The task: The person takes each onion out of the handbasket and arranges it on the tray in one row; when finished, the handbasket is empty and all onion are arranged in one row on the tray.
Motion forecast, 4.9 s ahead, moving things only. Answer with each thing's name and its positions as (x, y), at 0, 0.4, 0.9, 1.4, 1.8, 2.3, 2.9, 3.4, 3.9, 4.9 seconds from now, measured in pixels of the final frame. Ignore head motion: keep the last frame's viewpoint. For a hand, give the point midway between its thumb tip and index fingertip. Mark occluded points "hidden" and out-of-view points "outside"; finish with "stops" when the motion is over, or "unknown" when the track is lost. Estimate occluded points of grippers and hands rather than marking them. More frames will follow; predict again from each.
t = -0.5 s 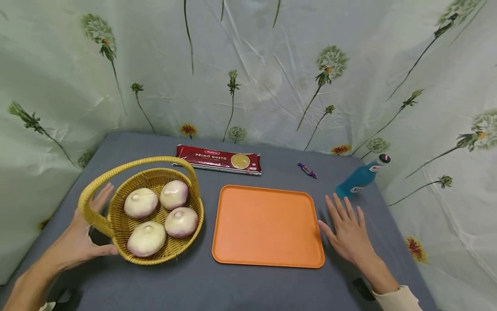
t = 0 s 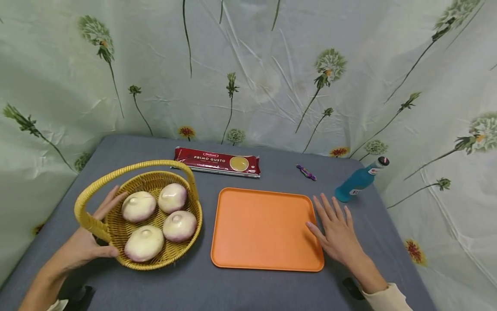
right hand: (309, 212) (296, 210) (283, 208) (267, 206) unknown

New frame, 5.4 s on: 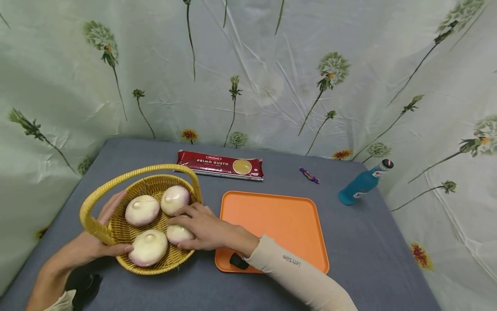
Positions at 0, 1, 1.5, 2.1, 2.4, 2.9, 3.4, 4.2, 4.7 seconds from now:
peeled white-purple onion: (182, 232) (180, 231) (180, 229) (183, 228) (191, 226) (207, 223) (218, 214) (226, 205) (234, 201)
right hand: (168, 236) (168, 234) (169, 232) (173, 233) (181, 232) (197, 229) (209, 218) (217, 208) (227, 205)

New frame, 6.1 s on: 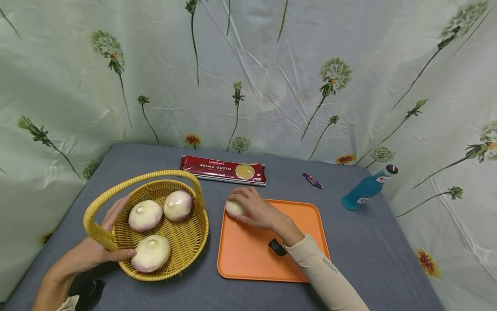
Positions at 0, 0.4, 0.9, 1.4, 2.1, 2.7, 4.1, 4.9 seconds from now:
right hand: (229, 210) (228, 209) (228, 209) (227, 209) (227, 205) (221, 211) (185, 239) (162, 251)

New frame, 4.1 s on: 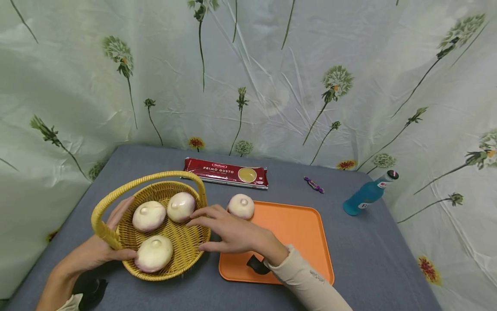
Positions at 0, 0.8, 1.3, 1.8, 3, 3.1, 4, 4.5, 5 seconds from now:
peeled white-purple onion: (154, 254) (154, 254) (154, 254) (154, 254) (158, 255) (158, 255) (160, 250) (168, 245) (178, 241)
right hand: (189, 239) (165, 251) (155, 251) (148, 255) (146, 259) (147, 261) (149, 254) (156, 251) (168, 247)

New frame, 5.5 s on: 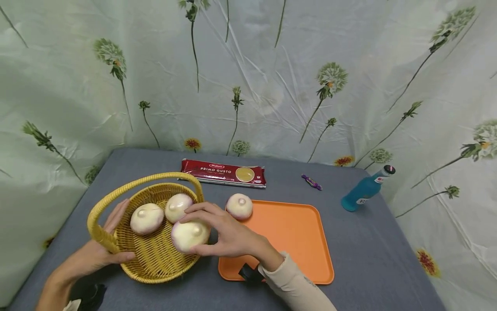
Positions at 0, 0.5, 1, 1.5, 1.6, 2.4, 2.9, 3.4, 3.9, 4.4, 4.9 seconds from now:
peeled white-purple onion: (191, 235) (205, 227) (214, 220) (228, 214) (230, 212) (251, 200) (263, 198) (267, 203) (267, 206) stops
right hand: (181, 239) (197, 230) (205, 225) (220, 215) (222, 214) (245, 201) (257, 199) (261, 202) (261, 206) stops

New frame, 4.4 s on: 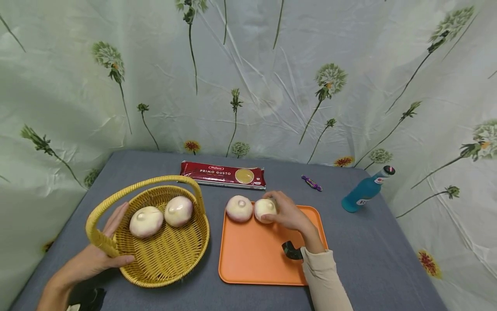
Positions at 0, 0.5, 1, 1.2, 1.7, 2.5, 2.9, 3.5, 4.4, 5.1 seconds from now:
right hand: (260, 210) (258, 210) (258, 210) (259, 210) (258, 210) (253, 207) (241, 210) (216, 220) (184, 236) (160, 228)

